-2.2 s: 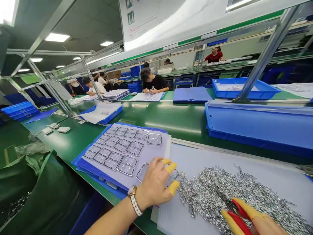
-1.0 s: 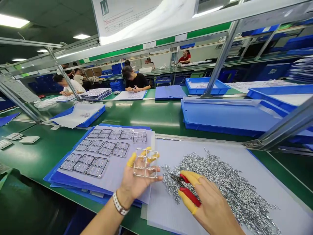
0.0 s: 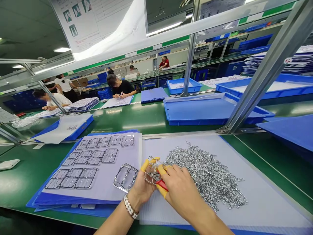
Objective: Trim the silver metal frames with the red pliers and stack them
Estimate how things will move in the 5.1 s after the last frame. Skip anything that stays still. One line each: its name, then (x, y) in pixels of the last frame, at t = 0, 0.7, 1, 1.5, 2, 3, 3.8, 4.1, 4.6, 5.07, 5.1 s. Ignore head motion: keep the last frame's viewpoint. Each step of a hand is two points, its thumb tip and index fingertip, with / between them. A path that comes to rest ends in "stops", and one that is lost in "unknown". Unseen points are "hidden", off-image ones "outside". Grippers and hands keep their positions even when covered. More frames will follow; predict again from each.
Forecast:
red pliers: (160, 182) (164, 174) (163, 173) (171, 174) (171, 178) (171, 179) (170, 184) (177, 170) (151, 193) (162, 181) (162, 181)
silver metal frame: (153, 174) (156, 175) (156, 175) (155, 173) (158, 175) (157, 173) (156, 169) (165, 170) (156, 169) (153, 174) (153, 174)
left hand: (150, 159)/(159, 158) (150, 159)/(161, 160) (151, 160)/(162, 161) (149, 160)/(160, 160) (151, 160)/(166, 167) (151, 160)/(165, 166) (148, 158)/(163, 162) (169, 183)/(163, 160) (148, 157)/(160, 154) (151, 161)/(157, 158) (151, 161)/(158, 158)
right hand: (162, 180)/(160, 171) (167, 172)/(164, 163) (167, 172)/(164, 164) (171, 174)/(170, 165) (171, 175)/(172, 169) (174, 177)/(172, 168) (173, 183)/(170, 175) (171, 168)/(170, 167) (161, 191)/(151, 181) (163, 181)/(162, 170) (163, 181)/(161, 171)

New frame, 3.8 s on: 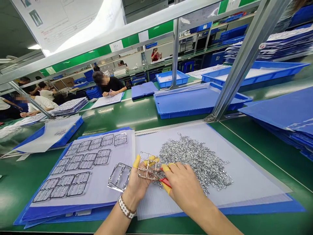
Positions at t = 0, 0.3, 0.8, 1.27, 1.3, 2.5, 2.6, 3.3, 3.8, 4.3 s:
red pliers: (164, 178) (169, 163) (145, 190) (156, 175) (156, 175) (160, 168) (159, 168) (164, 171) (161, 172) (159, 178)
silver metal frame: (148, 166) (156, 166) (149, 166) (146, 171) (146, 171) (148, 171) (149, 171) (148, 168) (149, 169) (146, 167)
left hand: (141, 155)/(155, 157) (162, 177)/(154, 156) (140, 154)/(151, 149) (144, 158)/(150, 154) (144, 158)/(150, 154) (143, 158)/(150, 154) (144, 158)/(151, 154) (141, 156)/(149, 154) (143, 157)/(150, 154) (141, 156)/(146, 152)
right hand: (166, 176)/(163, 169) (163, 163)/(163, 161) (155, 186)/(144, 178) (157, 176)/(155, 165) (156, 176)/(154, 166) (159, 169)/(160, 161) (159, 168)/(160, 160) (165, 172)/(166, 166) (164, 172)/(165, 167) (161, 179)/(160, 172)

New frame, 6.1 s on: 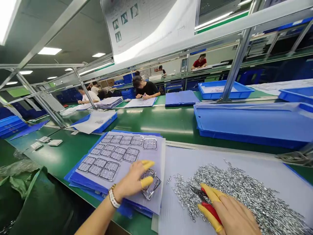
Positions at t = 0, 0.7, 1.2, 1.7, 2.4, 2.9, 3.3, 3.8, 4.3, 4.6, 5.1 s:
red pliers: (207, 204) (221, 209) (198, 204) (191, 205) (196, 196) (197, 196) (195, 196) (209, 204) (202, 198) (205, 209) (200, 209)
silver metal frame: (150, 182) (144, 177) stops
silver metal frame: (131, 155) (132, 152) (181, 183) (184, 190) (185, 191) (184, 190) (184, 191) (187, 193) (186, 192) (183, 186) (184, 188)
left hand: (150, 178)/(153, 162) (133, 148)/(137, 138) (172, 163)/(189, 166) (179, 168)/(190, 171) (175, 167)/(190, 179) (175, 168)/(188, 179) (176, 169)/(190, 181) (175, 168)/(197, 184) (176, 169)/(196, 184) (173, 166)/(193, 181) (173, 166)/(193, 182)
right hand: (202, 204)/(202, 187) (217, 209)/(210, 189) (199, 206)/(194, 186) (195, 204)/(192, 188) (196, 193)/(195, 179) (196, 194)/(195, 182) (201, 196)/(196, 186) (214, 204)/(210, 192) (214, 200)/(208, 195) (209, 208)/(206, 192) (204, 208)/(202, 196)

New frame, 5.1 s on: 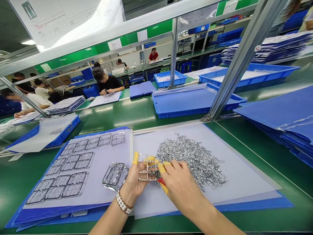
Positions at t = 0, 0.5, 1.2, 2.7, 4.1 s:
red pliers: (160, 178) (167, 174) (147, 187) (155, 172) (156, 172)
left hand: (138, 153)/(154, 159) (138, 153)/(152, 155) (144, 159)/(153, 155) (140, 155)/(153, 153) (140, 155)/(153, 153)
right hand: (163, 176)/(160, 167) (166, 173)/(164, 164) (153, 180)/(144, 171) (156, 174)/(155, 165) (156, 174)/(156, 168)

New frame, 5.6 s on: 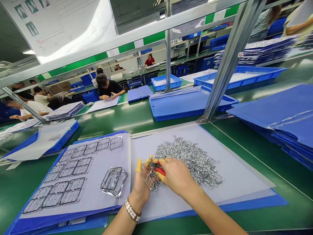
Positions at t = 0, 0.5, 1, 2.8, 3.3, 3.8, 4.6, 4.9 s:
red pliers: (159, 170) (166, 175) (162, 174) (172, 177) (164, 172) (173, 173) (157, 185) (156, 184)
silver metal frame: (149, 173) (150, 171) (148, 170) (120, 172) (111, 177) stops
silver metal frame: (116, 142) (116, 142) (116, 142) (116, 142) (116, 142) (116, 141) (148, 175) (147, 174)
left hand: (141, 158)/(152, 156) (138, 156)/(152, 155) (137, 157)/(149, 154) (131, 177)/(128, 155) (119, 150)/(116, 135) (122, 146)/(118, 131) (143, 160)/(154, 158) (141, 159)/(152, 157)
right hand: (160, 170)/(160, 166) (166, 174)/(167, 170) (164, 175)/(165, 172) (170, 180)/(167, 167) (163, 173)/(159, 163) (170, 173)/(166, 162) (159, 184)/(153, 170) (156, 182)/(152, 169)

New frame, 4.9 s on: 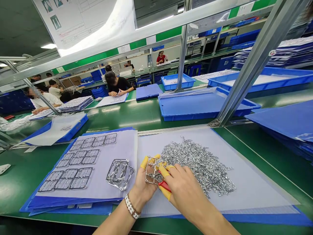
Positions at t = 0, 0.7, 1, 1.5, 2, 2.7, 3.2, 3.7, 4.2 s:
red pliers: (163, 182) (161, 182) (164, 182) (165, 173) (163, 173) (173, 177) (170, 176) (173, 184) (170, 184)
left hand: (149, 156)/(160, 155) (149, 156)/(160, 156) (150, 156)/(160, 155) (153, 158)/(162, 159) (152, 158)/(160, 158) (153, 158)/(165, 162) (153, 158)/(164, 162) (152, 156)/(165, 159) (151, 156)/(164, 158)
right hand: (163, 180)/(160, 167) (163, 181)/(161, 171) (165, 180)/(163, 166) (167, 171)/(164, 162) (165, 169)/(164, 163) (176, 174)/(175, 166) (177, 174)/(173, 168) (175, 180)/(173, 170) (177, 182)/(174, 178)

